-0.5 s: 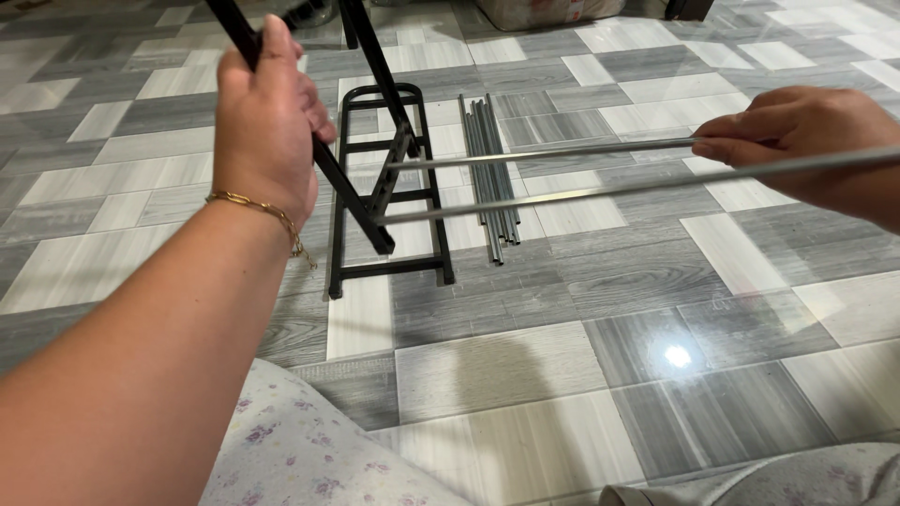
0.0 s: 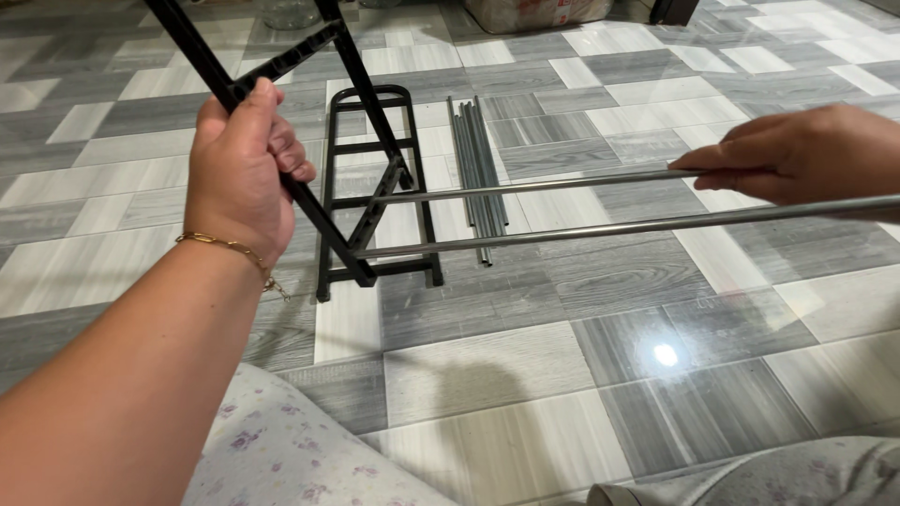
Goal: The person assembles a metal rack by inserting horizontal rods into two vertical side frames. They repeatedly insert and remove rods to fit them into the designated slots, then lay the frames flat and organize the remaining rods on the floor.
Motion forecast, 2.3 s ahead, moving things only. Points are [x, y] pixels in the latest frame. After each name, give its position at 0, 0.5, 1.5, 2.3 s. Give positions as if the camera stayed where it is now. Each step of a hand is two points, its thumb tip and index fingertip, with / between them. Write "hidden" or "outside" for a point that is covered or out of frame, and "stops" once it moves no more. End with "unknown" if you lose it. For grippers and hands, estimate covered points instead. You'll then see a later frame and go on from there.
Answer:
black rack side frame: [288, 60] [312, 85] [288, 22] outside
silver metal rod: [612, 179] [595, 188] [589, 173] [543, 184]
silver metal rod: [640, 226] [601, 240] [618, 232] [595, 264]
left hand: [263, 80]/[267, 100] [271, 105]/[290, 135] [224, 14]/[266, 66] outside/[289, 48]
right hand: [705, 193]/[676, 168] [690, 190]/[679, 174] [700, 192]/[688, 175] [544, 197]/[534, 178]

